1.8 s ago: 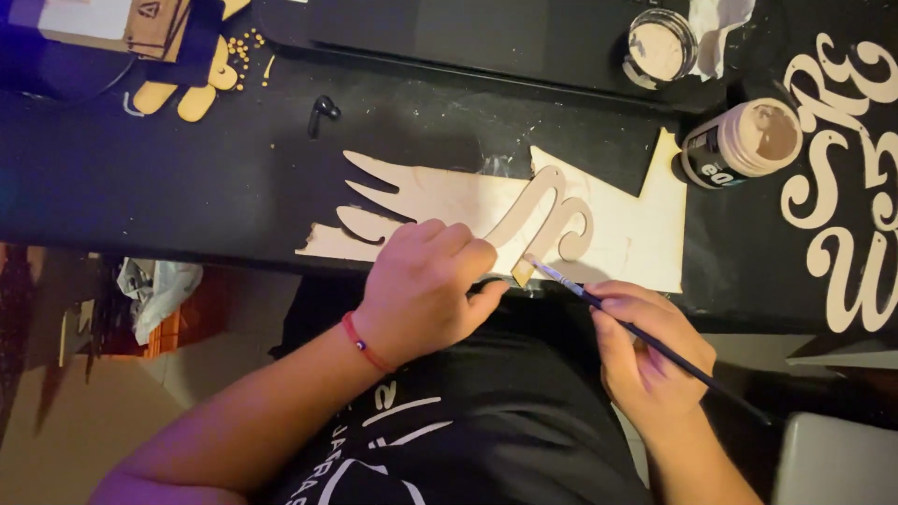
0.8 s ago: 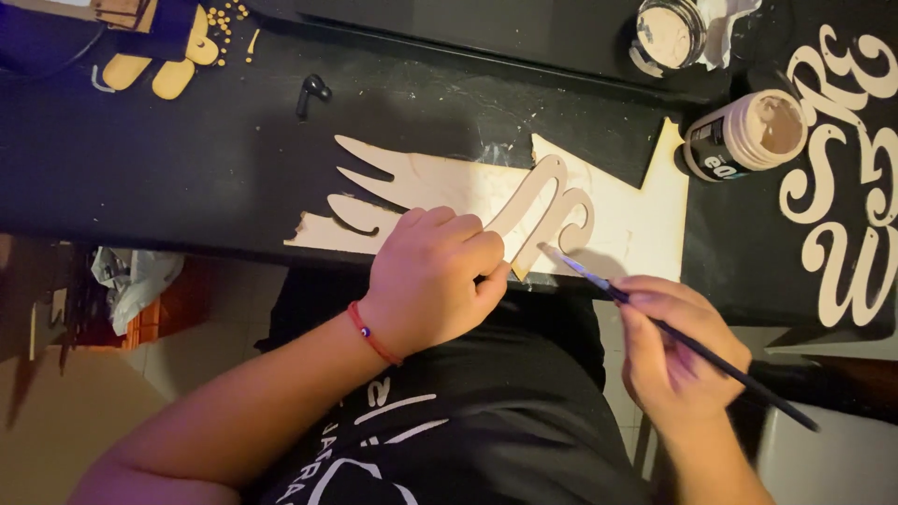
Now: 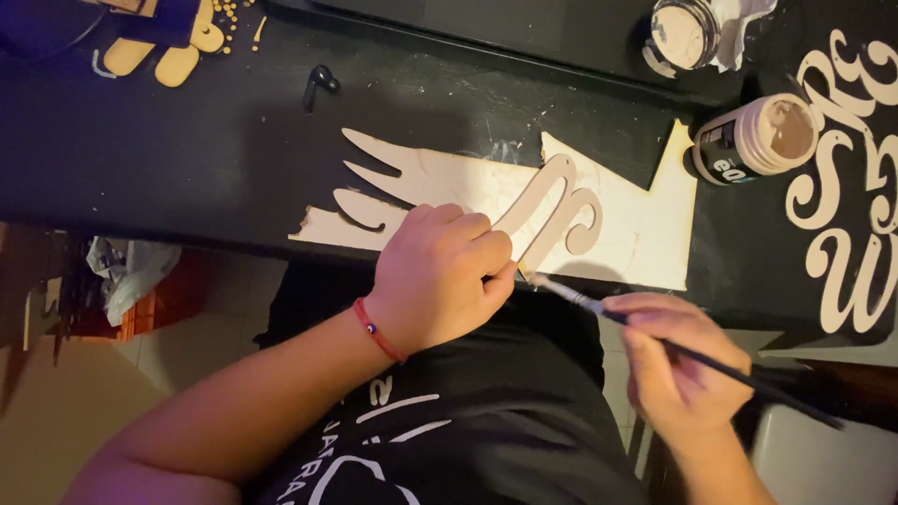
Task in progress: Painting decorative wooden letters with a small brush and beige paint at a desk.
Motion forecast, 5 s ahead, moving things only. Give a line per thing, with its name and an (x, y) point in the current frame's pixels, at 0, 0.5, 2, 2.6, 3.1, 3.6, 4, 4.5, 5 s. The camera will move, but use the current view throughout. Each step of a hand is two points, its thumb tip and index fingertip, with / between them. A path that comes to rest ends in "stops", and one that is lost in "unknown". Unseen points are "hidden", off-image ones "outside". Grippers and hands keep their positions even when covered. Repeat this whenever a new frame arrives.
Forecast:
small black-handled paintbrush: (679, 351) (675, 331) (648, 323) (672, 333) (674, 318) (676, 311) (681, 304) (685, 290) (672, 320)
left hand: (493, 251)/(469, 280) (476, 261)/(465, 286) (463, 274)/(443, 298) stops
right hand: (628, 322)/(628, 322) (620, 309)/(621, 306) (627, 311)/(639, 316) (651, 311)/(655, 329) (655, 296)/(653, 317) (647, 287)/(650, 300) (646, 285)/(653, 297) (649, 272)/(660, 284) (635, 292)/(639, 309)

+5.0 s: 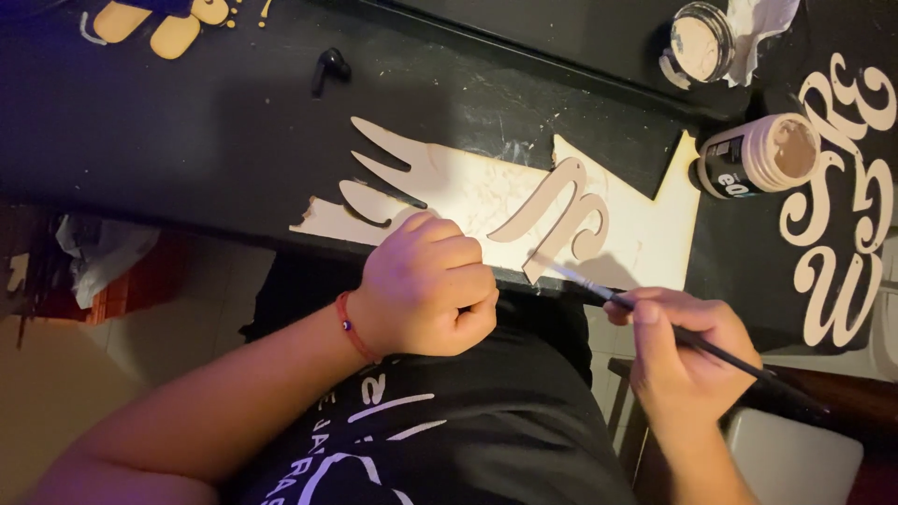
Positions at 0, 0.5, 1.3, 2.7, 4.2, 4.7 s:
small black-handled paintbrush: (679, 334) (753, 373) (724, 366) (717, 220) (715, 239) (715, 239)
wooden script letter N: (560, 219) (560, 219) (581, 223) (627, 254) (662, 293) (672, 344)
left hand: (473, 277)/(451, 302) (491, 287)/(454, 306) (545, 243)/(571, 179) (542, 299)/(555, 221) (602, 327)/(687, 260) (634, 351)/(707, 316)
right hand: (644, 304)/(646, 321) (732, 350)/(726, 363) (674, 347)/(691, 363) (720, 254)/(710, 246) (659, 353)/(643, 322) (724, 340)/(649, 319)

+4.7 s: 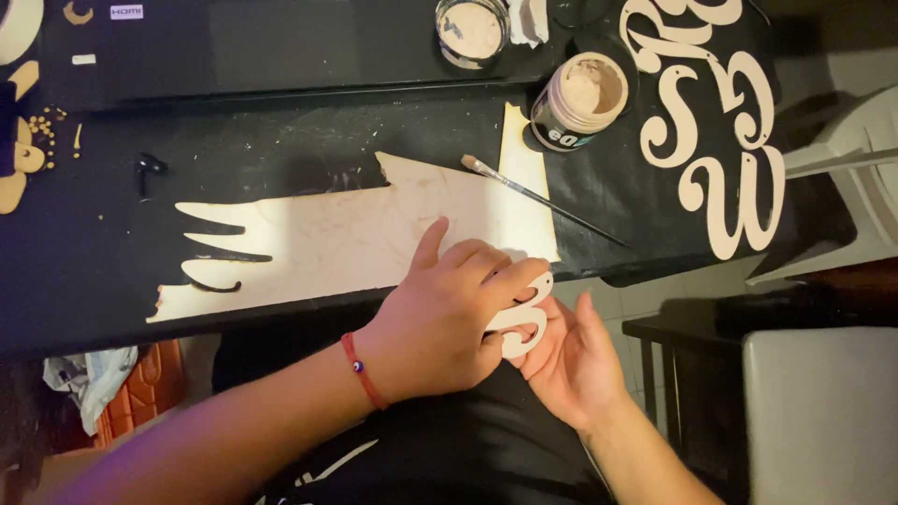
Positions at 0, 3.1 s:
wooden script letter N: (516, 314) outside
wooden script letter E: (706, 10) (752, 88)
left hand: (490, 332)/(535, 277) (366, 273)/(362, 297)
right hand: (587, 290)/(516, 293) (763, 146)/(786, 109)

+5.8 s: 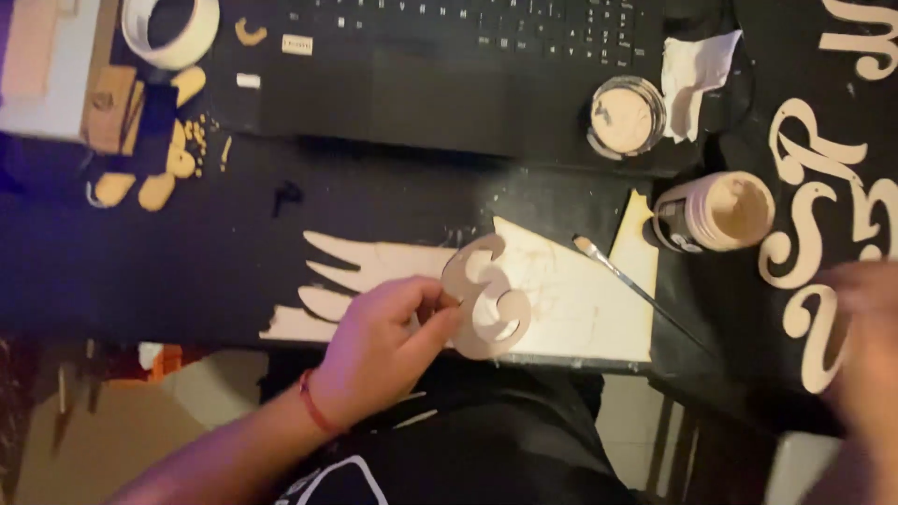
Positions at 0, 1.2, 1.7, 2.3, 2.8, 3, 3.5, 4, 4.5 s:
small black-handled paintbrush: (641, 293) (804, 328) (760, 346) outside (848, 234) (874, 233) outside (844, 377) (728, 396)
wooden script letter E: (484, 297) (591, 316) (545, 328) (559, 322) (559, 305) (561, 304) (561, 306) (563, 304) (549, 309)
left hand: (458, 314)/(448, 315) (471, 349)/(512, 299) (496, 368)/(532, 295) (505, 359)/(549, 291) (511, 350)/(544, 282) (516, 351)/(546, 284) (517, 351)/(549, 284) (513, 350)/(541, 283) (504, 342)/(516, 315)
right hand: (794, 311)/(793, 300) (679, 318)/(678, 312) (763, 370)/(812, 313) outside (846, 227)/(831, 222) (842, 216)/(821, 215) (876, 217)/(854, 218) (833, 374)/(833, 363) (680, 372)/(680, 368)

